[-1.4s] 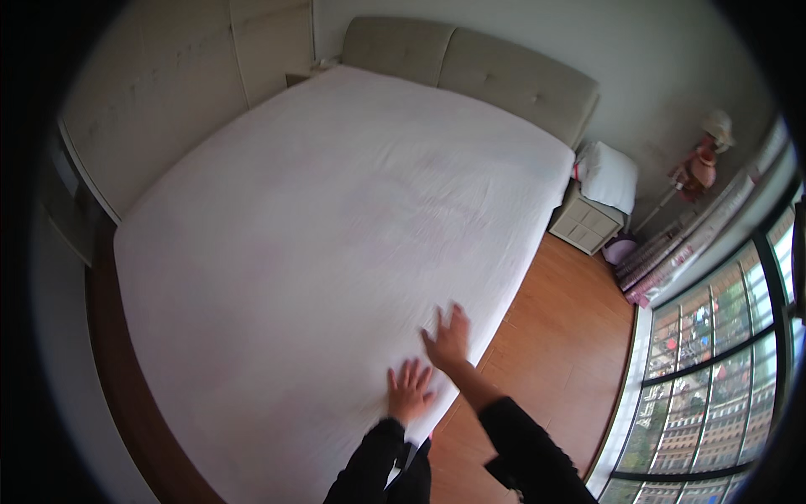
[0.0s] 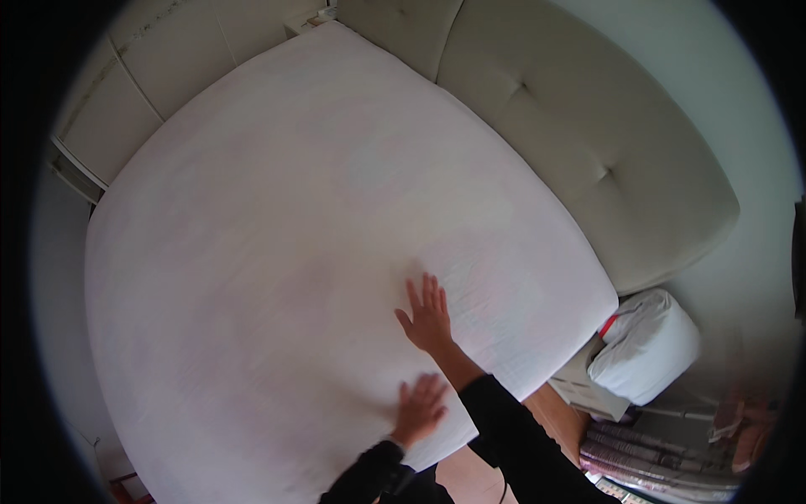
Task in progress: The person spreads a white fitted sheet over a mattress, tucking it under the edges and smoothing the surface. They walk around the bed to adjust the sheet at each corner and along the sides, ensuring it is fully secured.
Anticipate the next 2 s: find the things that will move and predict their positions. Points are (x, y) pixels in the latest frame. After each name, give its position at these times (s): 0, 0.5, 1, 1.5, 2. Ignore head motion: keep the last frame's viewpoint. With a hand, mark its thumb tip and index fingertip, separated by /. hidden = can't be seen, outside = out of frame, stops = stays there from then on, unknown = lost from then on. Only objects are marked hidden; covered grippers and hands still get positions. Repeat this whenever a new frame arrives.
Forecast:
white fitted sheet: (309, 252) (350, 192) (382, 178) (371, 196) (369, 214)
left hand: (443, 410)/(444, 388) (523, 352)/(528, 327) (573, 269)/(574, 268) (580, 275)/(577, 270) (585, 247)/(580, 241)
right hand: (401, 312)/(410, 281) (497, 227)/(502, 199) (466, 150)/(477, 145) (427, 109)/(437, 103) (475, 136)/(482, 133)

